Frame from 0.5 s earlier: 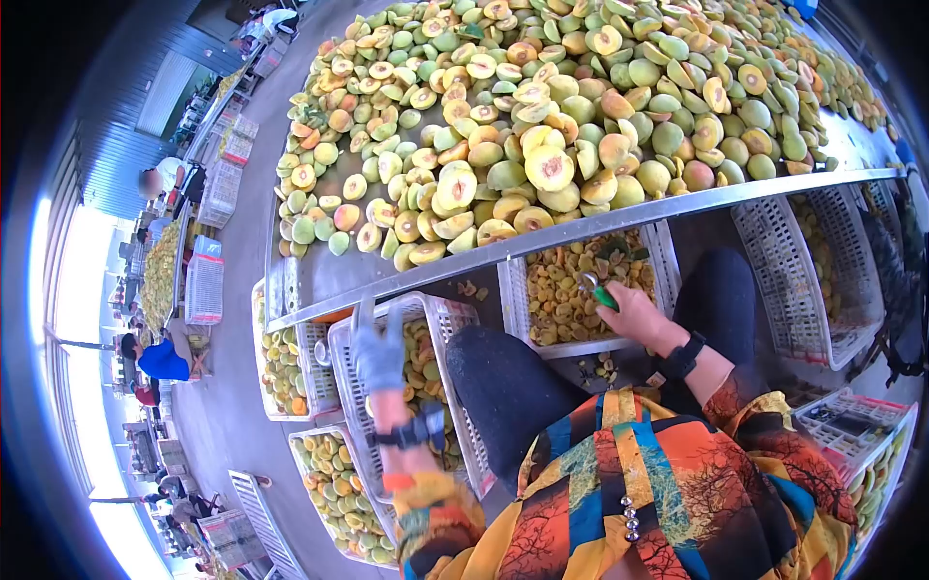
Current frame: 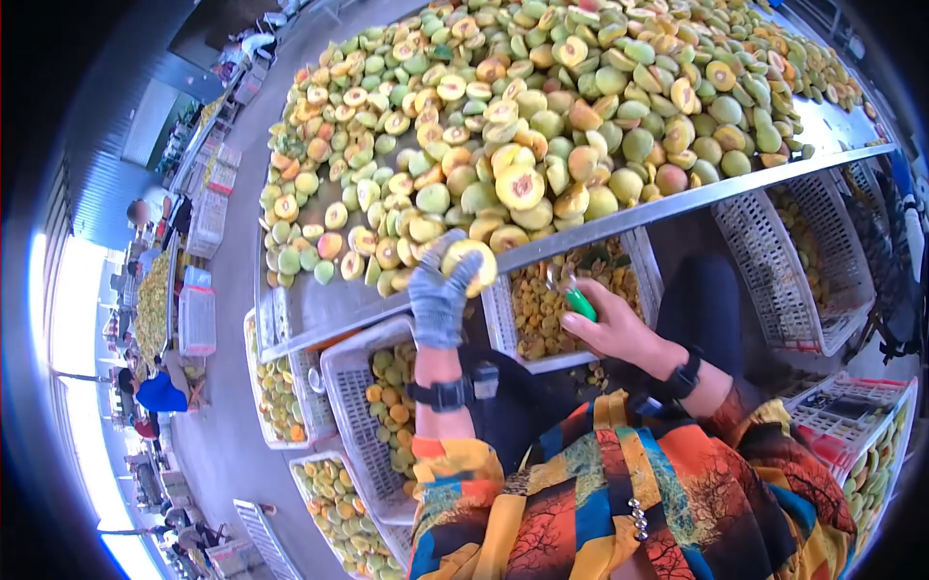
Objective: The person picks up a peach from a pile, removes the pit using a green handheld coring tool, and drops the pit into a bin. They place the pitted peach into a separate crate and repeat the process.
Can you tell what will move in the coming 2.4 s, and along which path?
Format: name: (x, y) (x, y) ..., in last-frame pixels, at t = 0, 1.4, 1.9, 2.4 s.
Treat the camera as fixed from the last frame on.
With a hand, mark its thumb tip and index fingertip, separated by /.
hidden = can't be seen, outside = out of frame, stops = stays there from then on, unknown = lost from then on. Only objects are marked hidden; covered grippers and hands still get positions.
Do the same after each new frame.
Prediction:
green-handled coring tool: (576, 299) (540, 357) (565, 384) (550, 391)
yellow peach half: (469, 265) (529, 349) (535, 348) (525, 355)
left hand: (478, 258)/(458, 237) (524, 318)/(537, 320) (510, 319)/(527, 321) (497, 331)/(530, 332)
right hand: (564, 320)/(567, 292) (542, 364)/(554, 380) (540, 360)/(552, 390) (533, 368)/(540, 404)

